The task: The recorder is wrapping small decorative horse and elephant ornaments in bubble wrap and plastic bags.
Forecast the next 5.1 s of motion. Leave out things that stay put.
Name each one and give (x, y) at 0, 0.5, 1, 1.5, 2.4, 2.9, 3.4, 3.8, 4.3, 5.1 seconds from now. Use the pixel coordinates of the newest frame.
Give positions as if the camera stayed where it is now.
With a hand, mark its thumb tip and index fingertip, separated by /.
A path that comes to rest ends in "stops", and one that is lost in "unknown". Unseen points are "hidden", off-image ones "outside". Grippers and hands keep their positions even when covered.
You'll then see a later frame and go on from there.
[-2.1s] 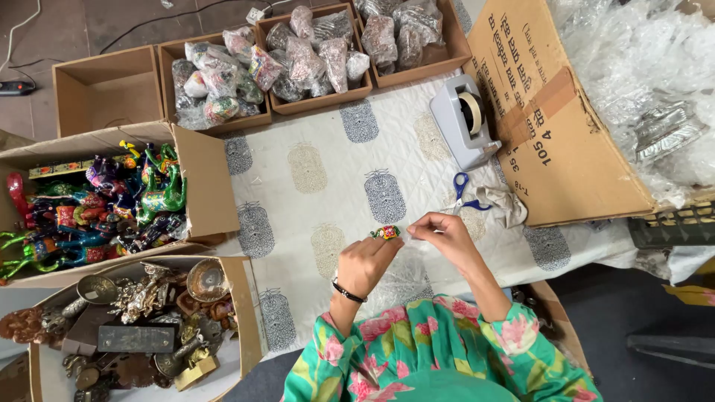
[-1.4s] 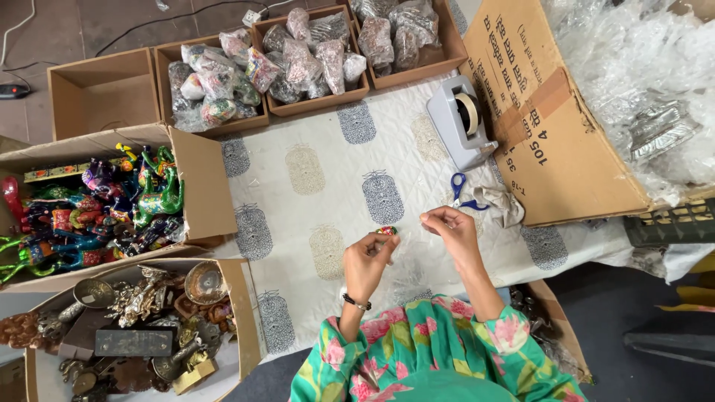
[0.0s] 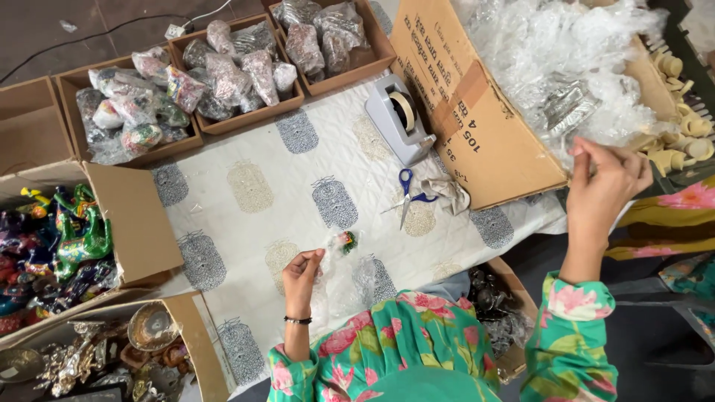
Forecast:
clear plastic wrapping sheet: (342, 279) (352, 271) (361, 251) (358, 246) (350, 267) (372, 254) (388, 247) (377, 243) (363, 254) (346, 274)
left hand: (319, 253)/(321, 256) (341, 251)/(341, 249) (334, 266)/(331, 261) (315, 241)/(314, 246) (335, 234)/(329, 223) (341, 244)/(340, 239) (360, 277)/(354, 267) (310, 254)/(316, 257) (299, 244)/(304, 248) (325, 244)/(318, 241)
right hand: (575, 159)/(576, 150) (444, 200)/(460, 179) (378, 214)/(377, 213) (385, 202)/(385, 203) (341, 244)/(340, 217) (370, 207)/(365, 211) (394, 183)/(390, 184) (420, 174)/(413, 175) (399, 211)/(398, 188) (348, 254)/(354, 247)

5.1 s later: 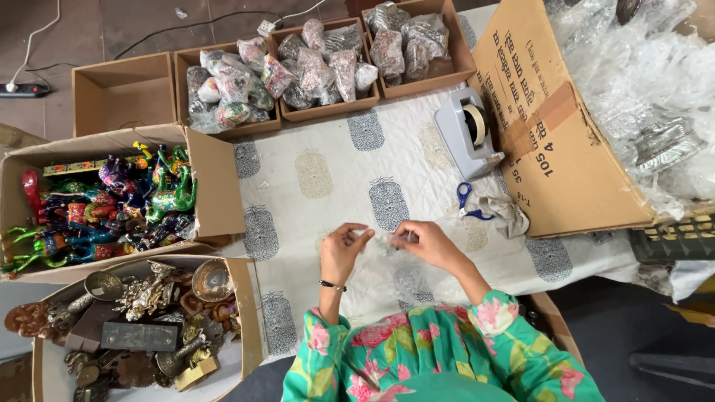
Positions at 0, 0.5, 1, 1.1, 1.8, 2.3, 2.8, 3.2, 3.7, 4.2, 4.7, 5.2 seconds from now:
clear plastic wrapping sheet: (385, 266) (396, 265) (403, 255) (403, 256) (412, 247) (409, 249) (410, 248) (407, 244) (411, 246) (413, 249) (415, 252) (397, 257)
left hand: (372, 233)/(364, 230) (379, 242)/(379, 242) (388, 251)/(386, 238) (385, 250)/(384, 239) (387, 244)/(376, 227) (393, 241)/(385, 227) (390, 237)/(390, 236) (389, 237)/(378, 221) (390, 246)/(393, 239) (377, 249)/(384, 235) (378, 252)/(387, 239) (366, 234)/(364, 232)
right hand: (392, 247)/(398, 243) (404, 243)/(395, 232) (411, 234)/(403, 225) (409, 239)/(395, 224) (417, 208)/(415, 211) (411, 218)/(406, 220) (412, 214)/(410, 220) (425, 204)/(421, 208) (419, 203)/(418, 209) (410, 227)/(405, 211) (410, 225)/(416, 217) (404, 235)/(408, 222)

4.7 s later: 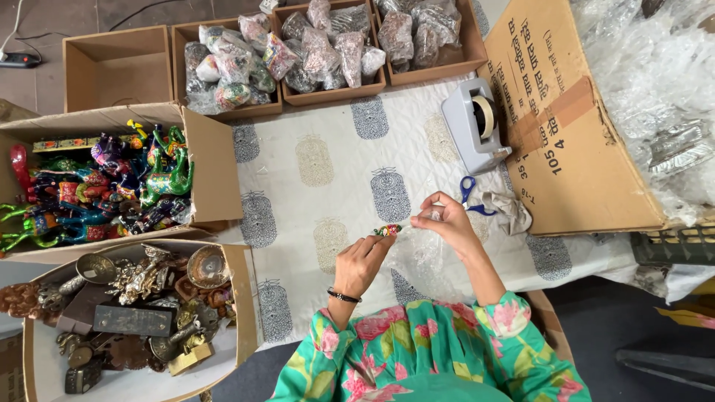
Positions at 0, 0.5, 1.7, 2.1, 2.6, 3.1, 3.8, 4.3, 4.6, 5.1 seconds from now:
clear plastic wrapping sheet: (419, 249) (401, 253) (383, 252) (376, 268) (385, 267) (373, 267) stops
left hand: (382, 248)/(392, 236) (370, 229)/(368, 227) (361, 214)/(362, 214) (369, 217)/(360, 227) (373, 225)/(366, 226) (379, 229)/(368, 216) (395, 231)/(384, 205) (388, 225)/(394, 212) (386, 230)/(385, 225) (384, 233)/(386, 226)
right hand: (415, 221)/(421, 213) (409, 231)/(414, 218) (403, 221)/(393, 216) (377, 234)/(383, 218) (413, 206)/(417, 204) (412, 215)/(417, 217) (411, 219)/(405, 217) (404, 226)/(403, 220) (403, 226)/(402, 221) (408, 226)/(407, 224)

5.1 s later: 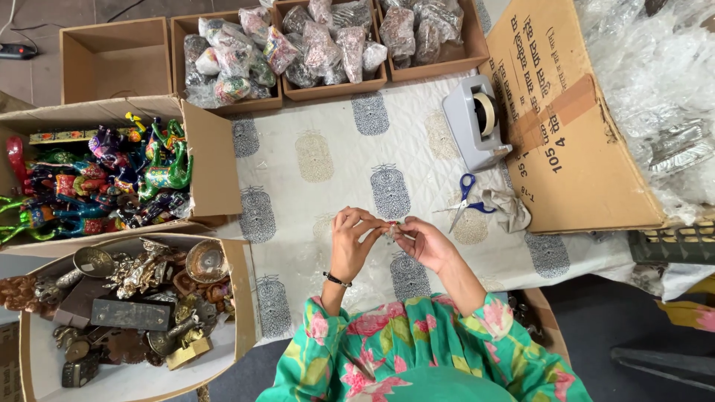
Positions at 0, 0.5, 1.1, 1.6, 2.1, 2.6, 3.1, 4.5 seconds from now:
clear plastic wrapping sheet: (370, 266) (339, 259) (333, 261) (356, 266) (372, 243) (371, 243) (326, 250) (379, 221)
left hand: (384, 231)/(386, 224) (347, 212)/(345, 210) (362, 225)/(359, 222) (378, 224)/(375, 219) (371, 218)/(365, 209) (344, 199)/(346, 198) (308, 201)/(308, 196) (381, 268)/(371, 237)
right hand: (407, 224)/(407, 221) (481, 221)/(487, 213) (673, 210)/(673, 200) (584, 211)/(612, 197) (408, 226)/(404, 223) (413, 216)/(412, 213) (403, 205)/(397, 200) (421, 220)/(416, 200)

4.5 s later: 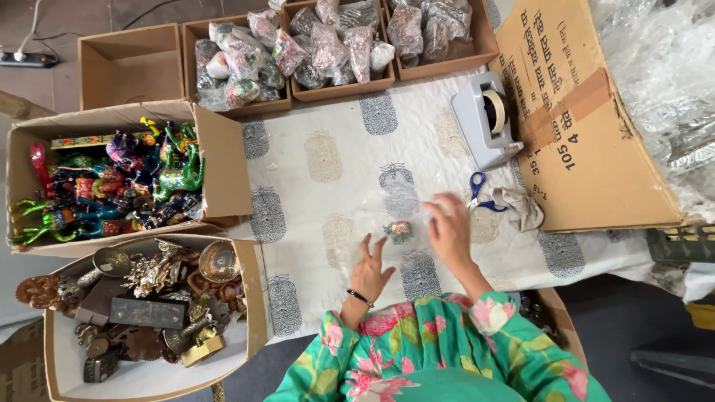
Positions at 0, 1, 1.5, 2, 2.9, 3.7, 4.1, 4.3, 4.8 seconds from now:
small green and red painted elephant ornament: (399, 230) (399, 230) (399, 230) (400, 222) (415, 197) (422, 186) (422, 186) (421, 187) (428, 195)
clear plastic wrapping sheet: (389, 221) (370, 226) (377, 224) (368, 217) (385, 223) (393, 220) (385, 222) (386, 218) (386, 214)
left hand: (392, 268)/(381, 237) (328, 214)/(309, 200) (365, 253)/(329, 216) (369, 257)/(329, 216) (393, 256)/(353, 211) (385, 248)/(364, 217) (385, 248)/(372, 217) (391, 256)/(375, 220) (404, 246)/(379, 209)
right hand: (432, 219)/(427, 199) (396, 238)/(412, 202) (441, 221)/(447, 203) (414, 238)/(410, 215) (421, 197)/(432, 199) (484, 227)/(485, 206) (440, 207)/(443, 188) (419, 198)/(420, 175) (421, 202)/(433, 185)

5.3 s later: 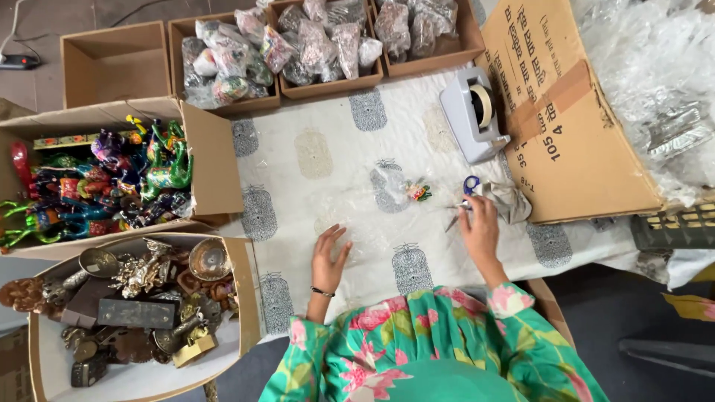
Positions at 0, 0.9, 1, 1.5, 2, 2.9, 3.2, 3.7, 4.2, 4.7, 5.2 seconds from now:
clear plastic wrapping sheet: (374, 218) (365, 222) (365, 222) (364, 222) (362, 223) (359, 224) (359, 225) (358, 231) (357, 233) (356, 229) (353, 227)
left hand: (350, 245)/(343, 230) (368, 258)/(370, 242) (369, 259)/(371, 242) (369, 258)/(369, 241) (370, 248)/(368, 248) (373, 245)/(368, 246) (373, 244)/(368, 246) (336, 277)/(336, 270) (351, 271)/(350, 259) (341, 267)/(344, 260) (340, 282)/(335, 277)
right hand: (459, 210)/(466, 196) (383, 261)/(378, 255) (381, 258)/(380, 253) (384, 254)/(385, 250) (380, 253)/(379, 248) (392, 270)/(384, 263) (394, 269)/(384, 263) (392, 269)/(386, 265) (384, 268)/(390, 263) (363, 262)/(343, 250) (355, 258)/(338, 241)

